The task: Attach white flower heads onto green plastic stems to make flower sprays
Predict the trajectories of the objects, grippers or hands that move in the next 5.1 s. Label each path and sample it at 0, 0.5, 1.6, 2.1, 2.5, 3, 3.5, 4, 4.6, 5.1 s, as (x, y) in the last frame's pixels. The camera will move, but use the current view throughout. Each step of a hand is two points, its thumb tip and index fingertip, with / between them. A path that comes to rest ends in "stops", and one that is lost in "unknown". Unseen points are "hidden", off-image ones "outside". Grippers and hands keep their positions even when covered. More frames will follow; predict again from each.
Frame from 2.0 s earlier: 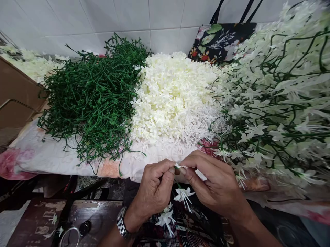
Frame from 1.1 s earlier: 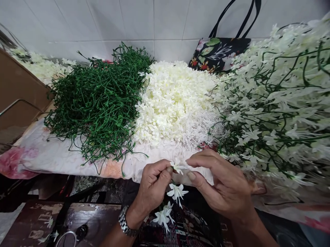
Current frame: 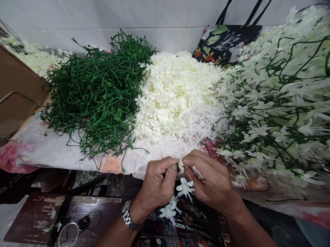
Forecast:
green plastic stem: (137, 148) (137, 148) (137, 148) (137, 148) (137, 150) (120, 180) (156, 182) (154, 163) (164, 156) (166, 157)
left hand: (176, 163)/(174, 181) (177, 161)/(174, 178) (151, 155)/(157, 150) (127, 150)/(137, 147) (127, 150)/(138, 152) (128, 166)/(131, 169) (155, 166)/(159, 170) (162, 153)/(161, 158) (164, 157)/(167, 162) (166, 158)/(170, 161)

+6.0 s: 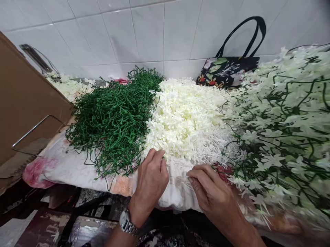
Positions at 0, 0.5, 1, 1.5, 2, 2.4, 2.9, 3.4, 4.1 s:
green plastic stem: (163, 158) (152, 174) (158, 186) (160, 187) (163, 188) (169, 190) (179, 193) (180, 191) (171, 191)
white flower head: hidden (169, 176) (176, 187) (181, 187) (185, 187) (191, 189) (184, 188) (182, 186) (175, 182)
left hand: (159, 159)/(167, 158) (164, 170)/(169, 175) (174, 180)/(178, 185) (175, 185)/(178, 187) (180, 186)/(181, 190) (175, 187)/(184, 188) (176, 194)/(189, 194) (175, 189)/(177, 206) (171, 183)/(177, 199)
right hand: (196, 177)/(188, 179) (194, 180)/(189, 184) (190, 190)/(183, 196) (189, 186)/(182, 190) (186, 194)/(183, 177) (195, 188)/(193, 195) (193, 192)/(186, 195) (189, 188)/(187, 197) (193, 192)/(189, 182)

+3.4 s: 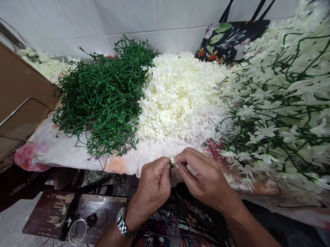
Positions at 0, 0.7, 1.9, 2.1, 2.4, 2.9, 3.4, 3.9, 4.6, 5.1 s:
green plastic stem: (171, 166) (162, 166) (151, 154) (149, 152) (160, 151) (160, 155) (157, 153) (152, 154) (163, 161) (165, 159)
white flower head: (173, 161) (166, 158) (138, 160) (138, 160) (154, 157) (149, 158) (145, 159) (140, 157) (151, 168) (153, 160)
white flower head: hidden hidden hidden hidden hidden hidden (165, 152) (165, 155) (171, 161) (176, 157)
left hand: (166, 164)/(168, 179) (162, 159)/(168, 173) (154, 152)/(157, 156) (152, 152)/(153, 152) (159, 156)/(161, 148) (163, 154)/(163, 152) (163, 154)/(162, 151) (167, 154)/(161, 154) (170, 161)/(175, 162) (174, 158)/(175, 160)
right hand: (180, 162)/(177, 170) (183, 165)/(179, 157) (169, 140)/(164, 142) (165, 137)/(163, 145) (168, 145)/(166, 152) (180, 157)/(168, 154) (185, 160)/(181, 165) (186, 160)/(180, 165) (178, 159)/(174, 168) (181, 159)/(177, 158)

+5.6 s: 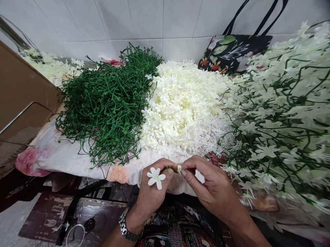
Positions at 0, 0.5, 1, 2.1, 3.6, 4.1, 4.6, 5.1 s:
green plastic stem: (168, 169) (177, 172) (177, 172) (173, 171) hidden hidden hidden hidden
white flower head: (156, 178) (169, 185) (168, 185) (167, 179) hidden hidden hidden hidden
left hand: (174, 167)/(179, 171) (171, 176)/(184, 174) (170, 177)/(177, 184) (171, 172)/(171, 184) (173, 178)/(184, 160) (160, 155)/(166, 164) (170, 165)/(173, 167) (172, 168)/(167, 166)
right hand: (186, 170)/(183, 175) (189, 171)/(182, 174) (185, 170)/(183, 176) (184, 170)/(180, 161) unknown

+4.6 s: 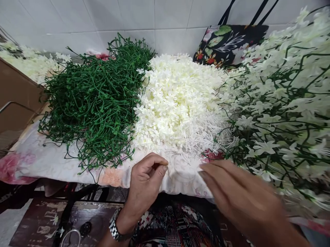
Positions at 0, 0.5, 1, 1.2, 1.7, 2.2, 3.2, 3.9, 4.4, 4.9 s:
white flower head: hidden (162, 173) (165, 177) (167, 177) (168, 176) (175, 181) (175, 173) stops
green plastic stem: hidden hidden hidden hidden hidden hidden (117, 163) (145, 166) (138, 171) (153, 172)
thin white stamen: hidden (182, 161) (182, 174) (179, 177) (174, 181) (181, 182) (182, 174) stops
left hand: (164, 166)/(168, 169) (166, 171)/(161, 169) (170, 174)/(165, 174) (171, 174)/(166, 173) (169, 176)/(167, 177) (174, 177)/(174, 185) (111, 170)/(121, 167) (143, 175)/(148, 165) (135, 182)/(145, 179) (149, 193)/(163, 190)
right hand: (212, 176)/(201, 183) (193, 166)/(190, 175) (182, 175)/(178, 177) (176, 176)/(172, 178) (176, 177)/(169, 179) (179, 183)/(172, 179) (181, 176)/(179, 175) (182, 173)/(179, 175) stops

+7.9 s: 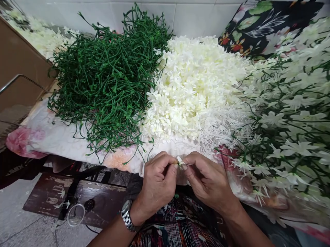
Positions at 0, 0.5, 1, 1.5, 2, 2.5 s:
white flower head: (181, 163) (181, 164) (182, 169) (180, 165) (162, 154) (151, 162)
green plastic stem: (176, 165) (176, 164) (178, 167) (175, 164) (168, 180) (175, 177)
left hand: (173, 163)/(177, 173) (173, 163)/(178, 172) (173, 164)/(181, 173) (172, 162)/(176, 169) (166, 154)/(162, 156) (173, 175)/(169, 175)
right hand: (185, 164)/(183, 170) (187, 167)/(184, 165) (190, 168)/(183, 171) (191, 167)/(185, 167) (179, 184)/(167, 184) (185, 181)/(175, 183)

